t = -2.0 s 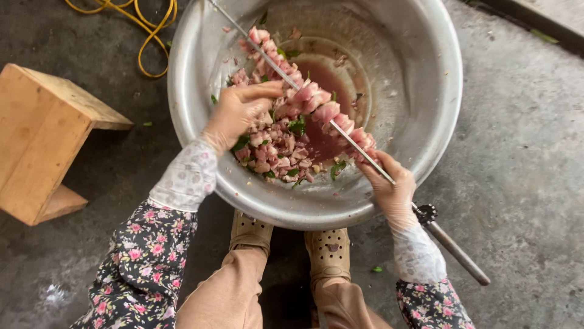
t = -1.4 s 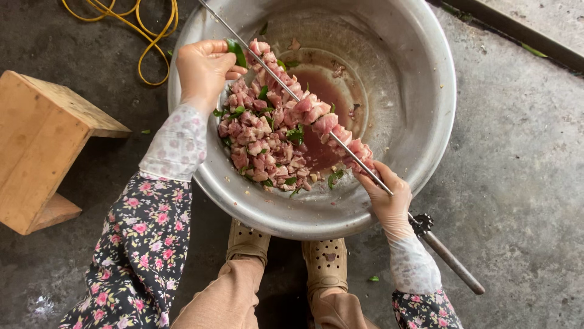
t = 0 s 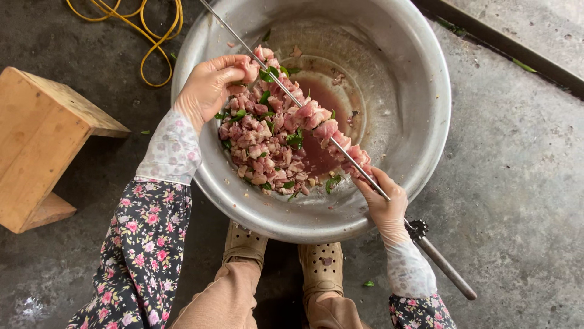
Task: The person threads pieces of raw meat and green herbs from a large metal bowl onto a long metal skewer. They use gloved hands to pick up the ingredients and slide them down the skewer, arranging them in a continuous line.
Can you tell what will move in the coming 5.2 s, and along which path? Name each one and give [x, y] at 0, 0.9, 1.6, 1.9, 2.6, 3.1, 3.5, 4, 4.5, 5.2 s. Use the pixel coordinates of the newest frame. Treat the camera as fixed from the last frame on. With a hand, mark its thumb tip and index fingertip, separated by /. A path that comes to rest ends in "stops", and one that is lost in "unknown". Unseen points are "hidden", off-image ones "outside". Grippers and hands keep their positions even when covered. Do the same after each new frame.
raw meat chunk: [248, 70] [308, 108] [316, 105] [313, 107] [310, 107] [310, 107] hidden hidden hidden hidden
raw meat chunk: hidden hidden hidden hidden [258, 63] [266, 42] [300, 92] stops
left hand: [243, 71]/[247, 64] [295, 102]/[307, 90] [283, 133]/[286, 132] [272, 142]/[276, 137] [254, 72]/[261, 66] [263, 43]/[268, 32] [274, 105]/[284, 98] [268, 125]/[265, 128] [280, 131]/[279, 132] [252, 44]/[257, 34]

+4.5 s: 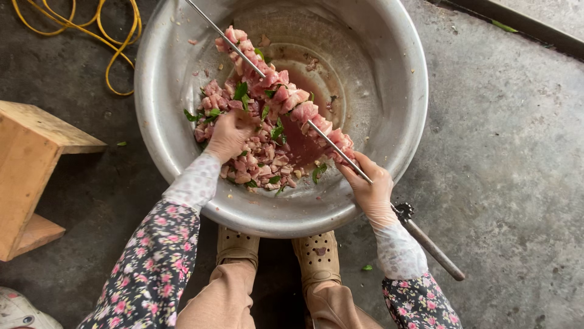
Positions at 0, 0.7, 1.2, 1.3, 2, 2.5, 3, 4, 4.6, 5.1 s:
raw meat chunk: hidden hidden [220, 40] [220, 30] [259, 73] [264, 74] [261, 76] hidden hidden hidden
green herb leaf: hidden hidden hidden hidden hidden hidden [213, 36] [242, 60] stops
raw meat chunk: hidden hidden hidden hidden hidden hidden hidden hidden [230, 89] [210, 46]
left hand: [258, 122]/[258, 122] [214, 32]/[219, 21] [245, 57]/[259, 60] [256, 73]/[271, 70] [259, 42]/[272, 55] [264, 107]/[265, 114] [214, 42]/[214, 40] [267, 150]/[266, 155] [221, 74]/[233, 75] [208, 51]/[204, 21]

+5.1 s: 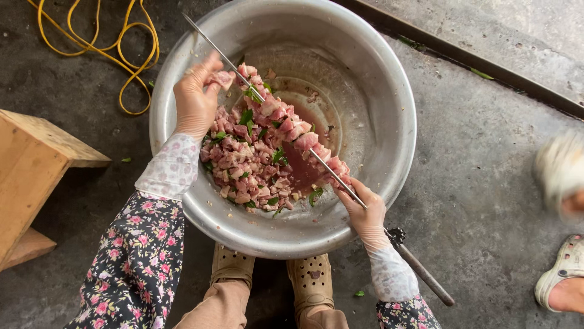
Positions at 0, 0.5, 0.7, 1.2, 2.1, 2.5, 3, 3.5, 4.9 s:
green herb leaf: [253, 94] [254, 96] [256, 104] [263, 107] [265, 105] hidden hidden hidden hidden
raw meat chunk: [222, 80] [240, 70] [258, 93] [257, 97] hidden hidden hidden hidden hidden
raw meat chunk: hidden hidden hidden hidden [225, 59] [235, 81] [255, 98] [256, 99] hidden
left hand: [220, 84]/[219, 59] [235, 73]/[241, 64] [250, 95]/[263, 88] [272, 171]/[264, 170] [227, 66]/[228, 52] [236, 86]/[247, 70] [249, 181]/[240, 177] [289, 187]/[279, 175] [228, 74]/[230, 64]

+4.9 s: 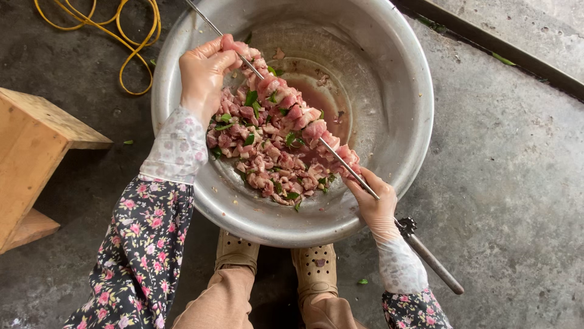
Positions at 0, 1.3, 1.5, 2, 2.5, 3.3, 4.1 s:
raw meat chunk: [232, 46] [253, 80] [257, 79] [261, 81] hidden hidden hidden
raw meat chunk with herb leaf: hidden hidden hidden [232, 68] [227, 51] [237, 56] [259, 76]
left hand: [236, 55]/[238, 45] [240, 145]/[239, 151] [238, 139]/[238, 130] [227, 67]/[227, 60] [216, 47]/[227, 48] [231, 47]/[243, 44] [220, 141]/[225, 136]

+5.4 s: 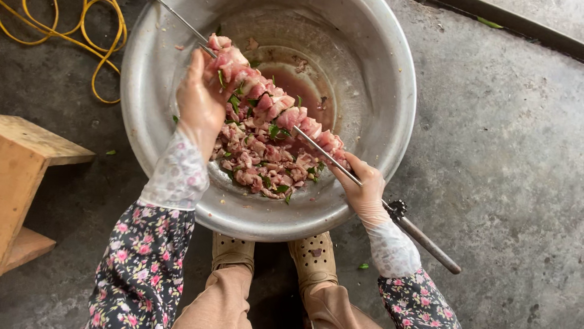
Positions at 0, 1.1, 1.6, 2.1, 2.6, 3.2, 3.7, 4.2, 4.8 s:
long metal skewer: [305, 135] [291, 124] [293, 125] [294, 130] [296, 133] [301, 136] [304, 135] [297, 138] [308, 139]
pale fatty meat chunk: hidden hidden hidden hidden [196, 76] [198, 55] [285, 119] [282, 127] [291, 125]
green herb leaf: hidden hidden hidden hidden hidden hidden hidden [180, 56] [213, 56]
left hand: [195, 52]/[214, 49] [314, 171]/[319, 158] [258, 158]/[251, 152] [277, 165]/[276, 165] [197, 79]/[202, 75] [194, 59]/[197, 46] [199, 124]/[201, 119] [177, 59]/[177, 58] [193, 142]/[186, 135]
right hand: [332, 165]/[342, 150] [336, 167]/[344, 164] [338, 170]/[350, 168] [337, 172]/[350, 169] [333, 177]/[340, 171] [336, 176]/[338, 173] [339, 174]/[343, 171] [335, 177]/[344, 170] [339, 178]/[342, 177]

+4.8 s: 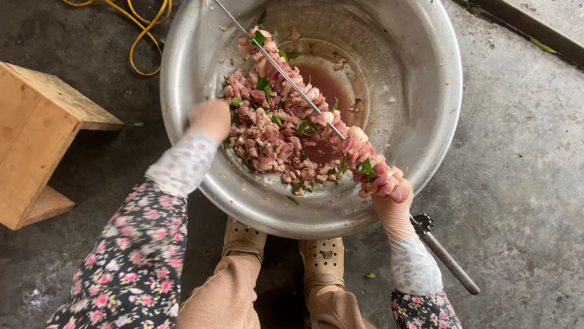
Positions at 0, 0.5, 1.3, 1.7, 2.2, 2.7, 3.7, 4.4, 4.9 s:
long metal skewer: [339, 135] [333, 132] [332, 130] [332, 129] [332, 132] [331, 132] [328, 130] [328, 133] [330, 134]
green herb leaf: [258, 38] [252, 39] [255, 42] [251, 37] [250, 42] [309, 117] hidden hidden hidden
raw meat chunk: hidden hidden hidden [247, 81] [248, 24] [316, 110] [313, 112] stops
raw meat chunk: hidden hidden hidden hidden hidden hidden [235, 64] [226, 36] [269, 66]
left hand: [224, 122]/[218, 115] [225, 72]/[228, 71] [288, 111]/[283, 114] [255, 84]/[253, 78] [245, 45]/[245, 24] [308, 129]/[320, 109] [227, 60]/[234, 55] [231, 42]/[235, 33] [275, 71]/[291, 61]

